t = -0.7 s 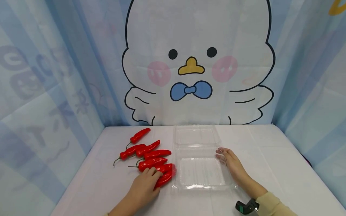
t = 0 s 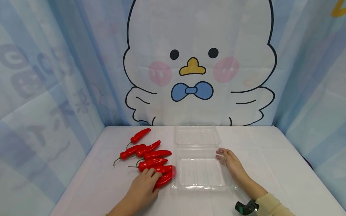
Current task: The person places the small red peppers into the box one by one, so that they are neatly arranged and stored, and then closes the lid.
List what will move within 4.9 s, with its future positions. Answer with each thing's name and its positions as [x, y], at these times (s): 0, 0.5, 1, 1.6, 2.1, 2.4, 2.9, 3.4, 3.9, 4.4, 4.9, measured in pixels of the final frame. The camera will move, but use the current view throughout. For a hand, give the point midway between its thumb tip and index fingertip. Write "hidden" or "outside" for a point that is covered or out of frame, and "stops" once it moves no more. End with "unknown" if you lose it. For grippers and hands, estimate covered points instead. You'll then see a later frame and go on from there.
small red pepper: [161, 181] [160, 179] [158, 177] [158, 174] [160, 172] [164, 172] [170, 172] [175, 173] [179, 175] [184, 176] [190, 175]
left hand: [162, 185] [159, 185] [156, 183] [156, 179] [157, 178] [160, 177] [167, 176] [173, 178] [177, 179] [182, 180] [187, 179]

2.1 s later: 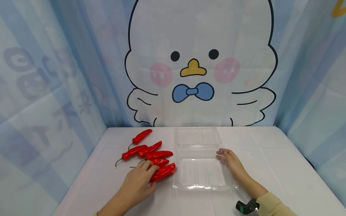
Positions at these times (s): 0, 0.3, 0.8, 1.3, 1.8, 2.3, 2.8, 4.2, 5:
small red pepper: [162, 173] [165, 172] [171, 172] [176, 174] [180, 175] [185, 176] [191, 176] [202, 176] [206, 179]
left hand: [158, 179] [161, 177] [168, 177] [174, 178] [178, 179] [183, 180] [188, 179] [199, 178] [204, 179]

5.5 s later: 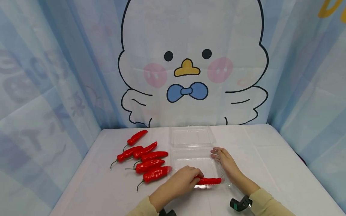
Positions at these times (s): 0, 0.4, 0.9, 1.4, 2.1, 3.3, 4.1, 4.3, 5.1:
left hand: [202, 180] [203, 178] [202, 178] [197, 176] [185, 173] [161, 177] [157, 174] stops

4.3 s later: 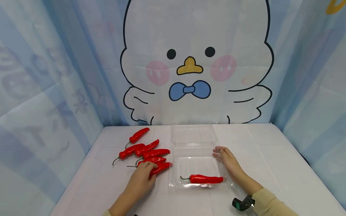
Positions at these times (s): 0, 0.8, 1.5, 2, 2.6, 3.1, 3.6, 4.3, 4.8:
small red pepper: [159, 169] [157, 170] [155, 168] [156, 165] [154, 163] [157, 162] [162, 161] [172, 161] [180, 161]
left hand: [158, 172] [156, 173] [154, 170] [154, 168] [153, 166] [155, 164] [160, 164] [171, 164] [179, 164]

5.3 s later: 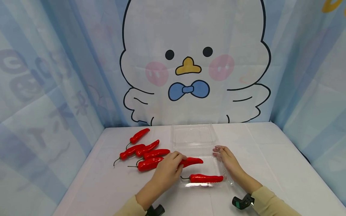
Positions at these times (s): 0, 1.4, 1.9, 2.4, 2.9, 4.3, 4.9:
small red pepper: [189, 161] [203, 167] [206, 171] stops
left hand: [186, 163] [201, 167] [203, 169] [204, 171] [201, 169] [175, 163] [159, 163]

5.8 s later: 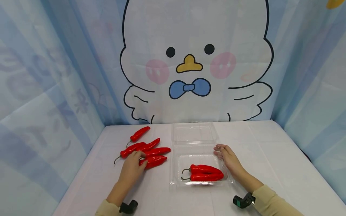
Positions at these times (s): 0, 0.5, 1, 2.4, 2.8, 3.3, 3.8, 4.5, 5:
small red pepper: [154, 161] [153, 164] [155, 163] [154, 161] [154, 160] [155, 159] [160, 157] [164, 156] [168, 156]
left hand: [149, 159] [150, 162] [152, 164] [151, 162] [151, 160] [151, 159] [155, 158] [159, 157] [163, 156]

